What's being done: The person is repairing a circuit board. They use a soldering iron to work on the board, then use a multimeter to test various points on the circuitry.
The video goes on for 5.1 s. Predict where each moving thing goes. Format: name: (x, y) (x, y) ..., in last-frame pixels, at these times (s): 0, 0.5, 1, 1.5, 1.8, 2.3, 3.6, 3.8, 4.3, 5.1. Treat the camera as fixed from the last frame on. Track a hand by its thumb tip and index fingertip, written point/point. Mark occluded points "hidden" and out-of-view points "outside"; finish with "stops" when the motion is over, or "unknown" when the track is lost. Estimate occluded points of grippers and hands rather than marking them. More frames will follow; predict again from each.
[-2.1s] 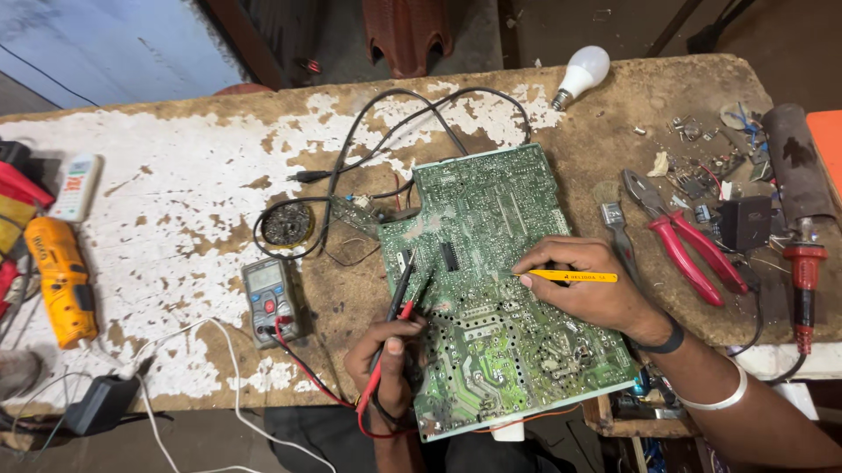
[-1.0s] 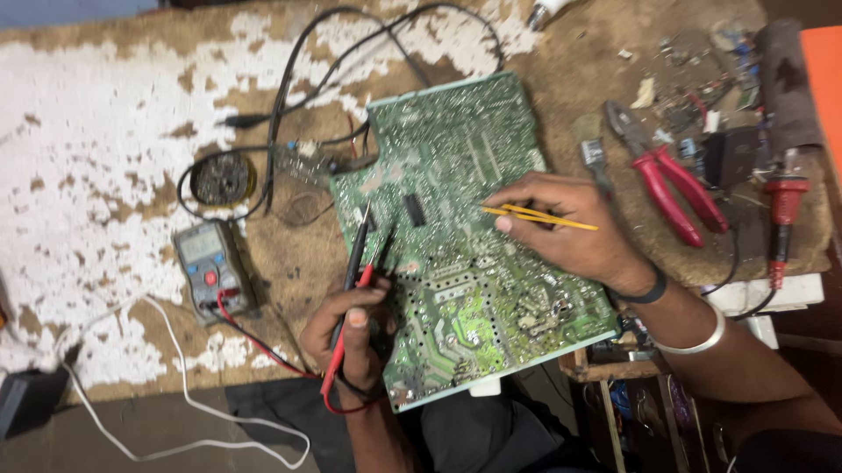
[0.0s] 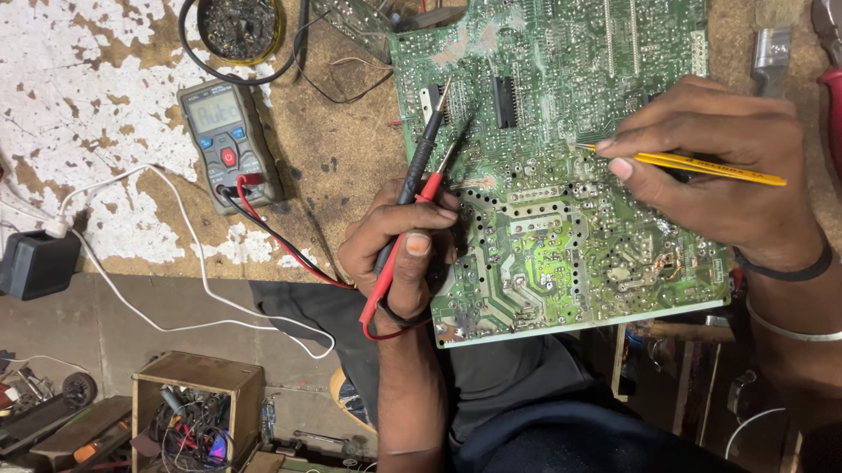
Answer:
yellow tweezers: (684, 163) (689, 162) (688, 160) (690, 167) (690, 161) (687, 159) (685, 151) (686, 162) (691, 162) (703, 132)
red and black multimeter probes: (412, 210) (414, 209) (409, 206) (399, 193) (387, 192) (392, 204) (399, 203) (397, 199) (401, 200) (399, 191)
left hand: (421, 240)/(442, 215) (420, 239)/(441, 213) (420, 232)/(439, 204) (407, 213)/(426, 190) (392, 217)/(411, 193) (401, 211)/(418, 190) (407, 213)/(425, 191) (407, 208)/(422, 188) (410, 211)/(428, 189) (409, 203)/(429, 184)
right hand: (613, 160)/(610, 146) (614, 157)/(614, 142) (618, 158)/(610, 143) (612, 161)/(610, 153) (612, 163)/(607, 149) (624, 166)/(615, 150) (617, 160)/(611, 144) (619, 168)/(615, 155) (627, 162)/(617, 153) (621, 139)/(621, 115)

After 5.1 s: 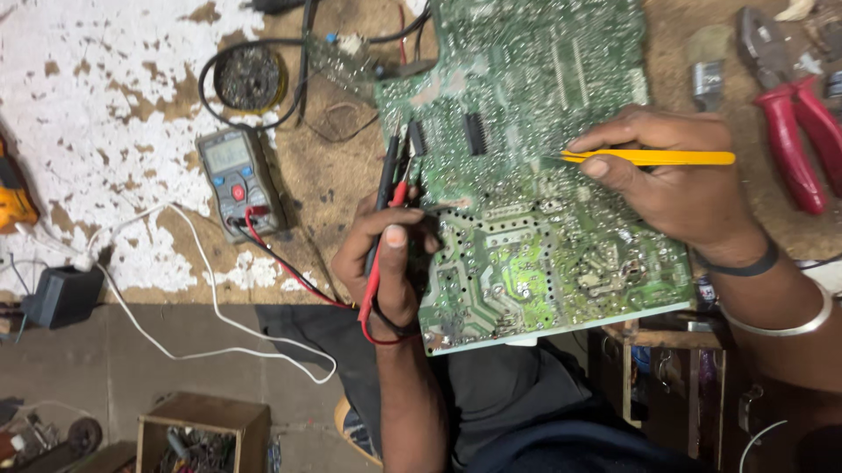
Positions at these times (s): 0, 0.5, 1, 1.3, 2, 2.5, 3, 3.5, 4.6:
yellow tweezers: (645, 158) (631, 168) (639, 163) (637, 155) (627, 202) (628, 235) (626, 231) (630, 259) (619, 230)
right hand: (577, 167)/(577, 147) (566, 172)/(569, 162) (571, 168)/(575, 157) (586, 161)/(589, 152) (572, 217)/(569, 202) (579, 260)/(569, 248) (577, 253)/(568, 244) (573, 253)/(560, 255) (565, 255)/(552, 249)

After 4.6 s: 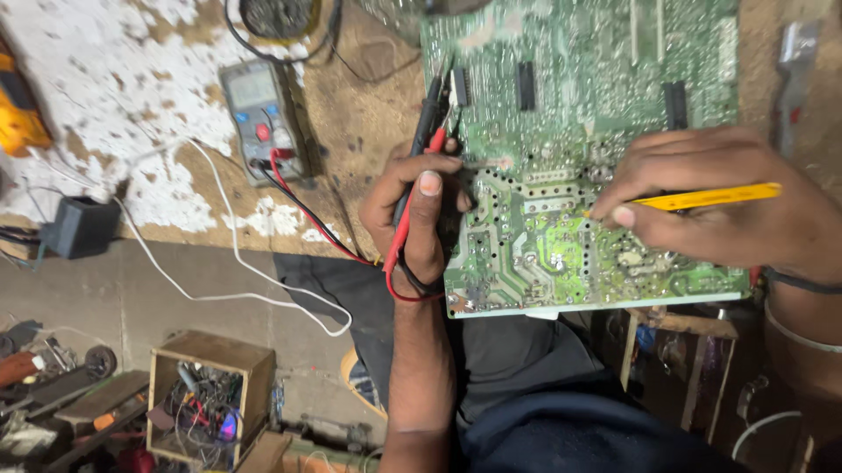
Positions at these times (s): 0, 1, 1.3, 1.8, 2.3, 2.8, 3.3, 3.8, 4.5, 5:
yellow tweezers: (684, 200) (637, 197) (739, 87) (734, 80) (743, 78) (810, 157) (737, 61) stops
red and black multimeter probes: (420, 171) (413, 211) (407, 199) (401, 194) (414, 190) (410, 197) (421, 192) (417, 180) (421, 175) (420, 173)
left hand: (432, 179)/(452, 171) (430, 207)/(452, 195) (422, 190)/(441, 184) (420, 194)/(440, 185) (425, 196)/(447, 185) (422, 195)/(443, 186) (432, 193)/(454, 183) (422, 193)/(442, 179) (427, 190)/(446, 180) (424, 185)/(447, 185)
right hand: (617, 223)/(601, 216) (591, 244)/(587, 234) (687, 114)/(646, 117) (683, 94)/(648, 103) (690, 101)/(665, 105) (741, 135)/(718, 121) (689, 79)/(664, 83) (682, 80)/(665, 74) (685, 89)/(681, 68) (677, 84)/(687, 58)

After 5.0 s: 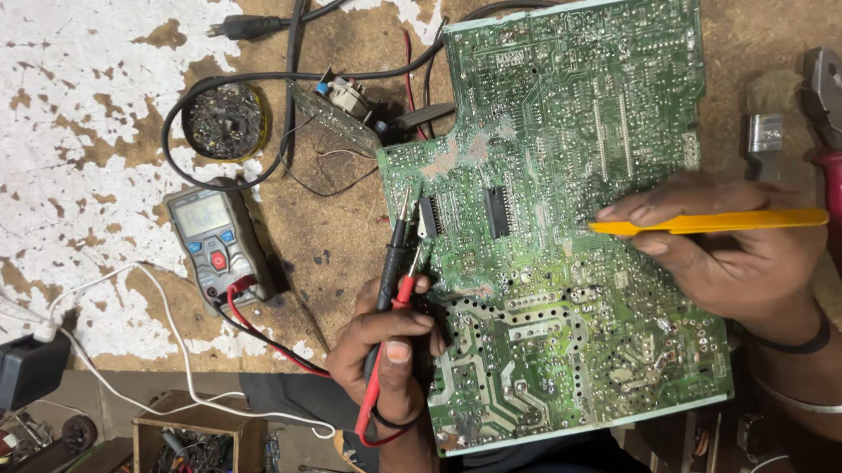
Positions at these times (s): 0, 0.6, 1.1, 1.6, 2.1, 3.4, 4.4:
yellow tweezers: (704, 222) (705, 221) (698, 233) (693, 229) (677, 216) (667, 263) (672, 271)
red and black multimeter probes: (389, 318) (389, 316) (396, 323) (396, 319) (398, 313) (411, 323) (404, 330)
left hand: (395, 345)/(419, 319) (396, 345)/(418, 317) (406, 351)/(426, 317) (410, 344)/(425, 312) (415, 341)/(430, 308) (408, 363)/(441, 333) (405, 365)/(436, 337)
right hand: (644, 236)/(653, 207) (646, 233)/(648, 205) (635, 245)/(639, 219) (626, 238)/(632, 218) (624, 231)/(628, 212) (597, 249)/(599, 234) (608, 267)/(606, 246)

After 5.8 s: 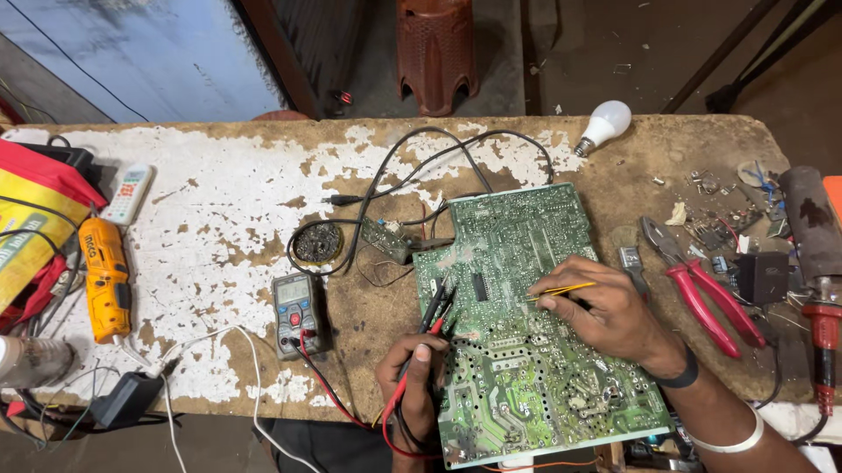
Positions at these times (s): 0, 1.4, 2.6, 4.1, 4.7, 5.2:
yellow tweezers: (560, 290) (613, 231) (613, 257) (608, 281) (608, 285) (612, 298)
red and black multimeter probes: (421, 344) (410, 335) (407, 336) (412, 323) stops
left hand: (422, 345)/(441, 349) (410, 338)/(432, 339) (406, 340)/(425, 337) (405, 339)/(422, 346) (406, 339)/(422, 347) (411, 342)/(427, 344)
right hand: (547, 303)/(536, 292) (600, 236)/(587, 234) (596, 264)/(588, 244) (571, 291)/(574, 291) (573, 290)/(572, 294) (563, 308)/(564, 302)

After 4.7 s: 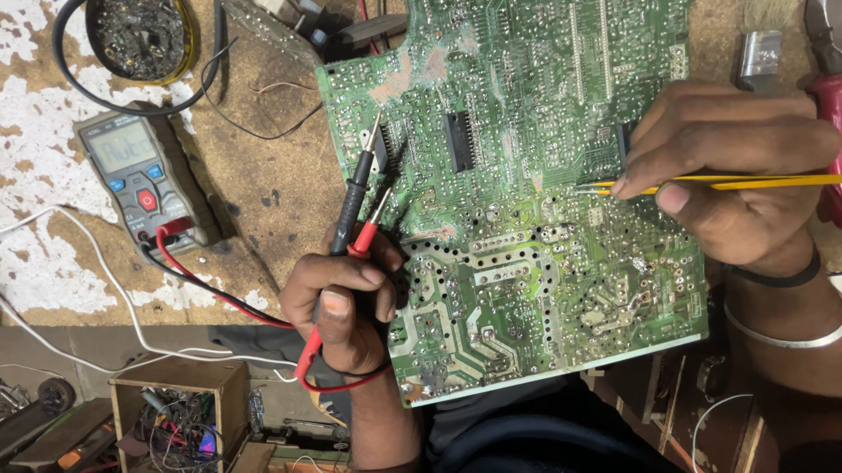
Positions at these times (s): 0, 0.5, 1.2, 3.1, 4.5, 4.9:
yellow tweezers: (717, 184) (713, 206) (704, 163) (714, 163) (725, 154) (737, 162)
right hand: (641, 193)/(627, 181) (606, 211)/(609, 196) (603, 201)/(601, 188) (602, 209)/(603, 191) (630, 213)/(631, 208) (632, 218)/(628, 197)

